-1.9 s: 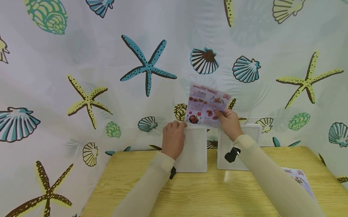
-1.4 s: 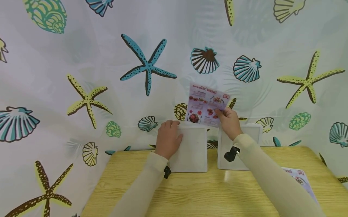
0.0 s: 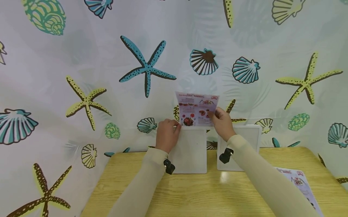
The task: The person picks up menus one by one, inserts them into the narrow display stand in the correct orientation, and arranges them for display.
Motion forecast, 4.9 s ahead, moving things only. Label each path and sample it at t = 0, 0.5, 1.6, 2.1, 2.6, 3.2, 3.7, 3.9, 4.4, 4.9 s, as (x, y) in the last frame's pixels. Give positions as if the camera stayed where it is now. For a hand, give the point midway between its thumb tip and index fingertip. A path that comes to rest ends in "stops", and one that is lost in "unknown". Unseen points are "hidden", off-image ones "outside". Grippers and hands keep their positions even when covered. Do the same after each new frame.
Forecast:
printed special menu sheet: (197, 110) (193, 120) (191, 110) (185, 107) (182, 109) (177, 111) (181, 115) (183, 120) (186, 125) (186, 129)
left hand: (171, 124) (170, 114) (165, 104) (162, 106) (158, 109) (155, 111) (158, 113) (160, 114) (162, 117) (162, 121)
right hand: (195, 110) (195, 112) (193, 112) (190, 112) (187, 113) (183, 115) (185, 119) (186, 118) stops

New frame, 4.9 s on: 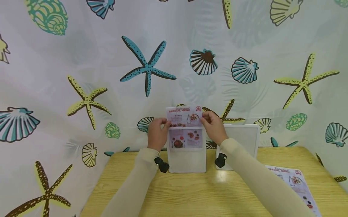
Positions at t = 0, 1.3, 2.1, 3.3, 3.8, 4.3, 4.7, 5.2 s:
printed special menu sheet: (185, 128) (185, 138) (186, 142) (188, 149) stops
left hand: (162, 120) (161, 121) (162, 122) (164, 126) (164, 127) (159, 141) (161, 151) (162, 152)
right hand: (189, 117) (188, 119) (187, 120) (188, 124) (189, 125) (191, 137) (192, 146) (191, 145)

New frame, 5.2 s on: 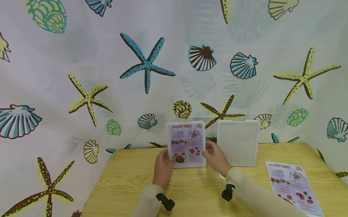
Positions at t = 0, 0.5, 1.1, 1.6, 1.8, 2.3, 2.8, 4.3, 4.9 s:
left hand: (162, 149) (162, 149) (162, 149) (169, 147) (170, 147) (172, 150) (172, 151) (179, 155) (187, 159)
right hand: (191, 142) (191, 141) (199, 145) (225, 140) (235, 140) (242, 143) (241, 146) (239, 149) (248, 155)

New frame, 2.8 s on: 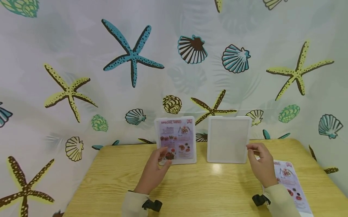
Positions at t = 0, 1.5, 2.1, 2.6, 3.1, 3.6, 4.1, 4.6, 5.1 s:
printed special menu sheet: (287, 184) (287, 184) (287, 184) (284, 186) (276, 186) (267, 192) (258, 196) (251, 197) (239, 196)
left hand: (162, 148) (168, 152) (176, 156) (185, 165) (189, 172) (202, 179) (212, 179) (217, 191) (206, 193)
right hand: (232, 143) (229, 146) (239, 151) (242, 164) (240, 167) (235, 169) (226, 173) (221, 163) (227, 166)

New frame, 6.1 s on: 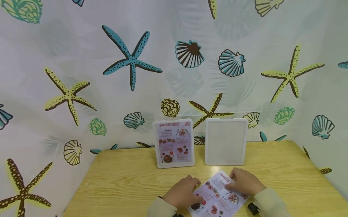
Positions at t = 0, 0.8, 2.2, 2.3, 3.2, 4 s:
printed special menu sheet: (217, 198) (215, 196) (204, 193) (203, 191) (201, 183) (196, 181)
left hand: (191, 183) (190, 185) (181, 175) (182, 171) (178, 169) (180, 160)
right hand: (213, 175) (211, 175) (207, 168) (206, 167) (206, 161) (204, 162)

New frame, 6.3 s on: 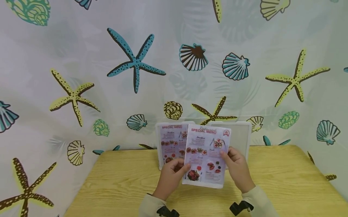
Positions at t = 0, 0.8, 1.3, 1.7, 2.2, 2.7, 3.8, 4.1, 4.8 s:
printed special menu sheet: (207, 155) (204, 155) (205, 156) (199, 165) (199, 174) (195, 170) (243, 127) (247, 118) (250, 108)
left hand: (180, 159) (179, 160) (179, 161) (175, 158) (172, 154) (170, 153) (194, 133) (194, 127) (198, 129)
right hand: (205, 146) (205, 149) (205, 149) (199, 153) (197, 156) (198, 155) (240, 118) (243, 111) (249, 104)

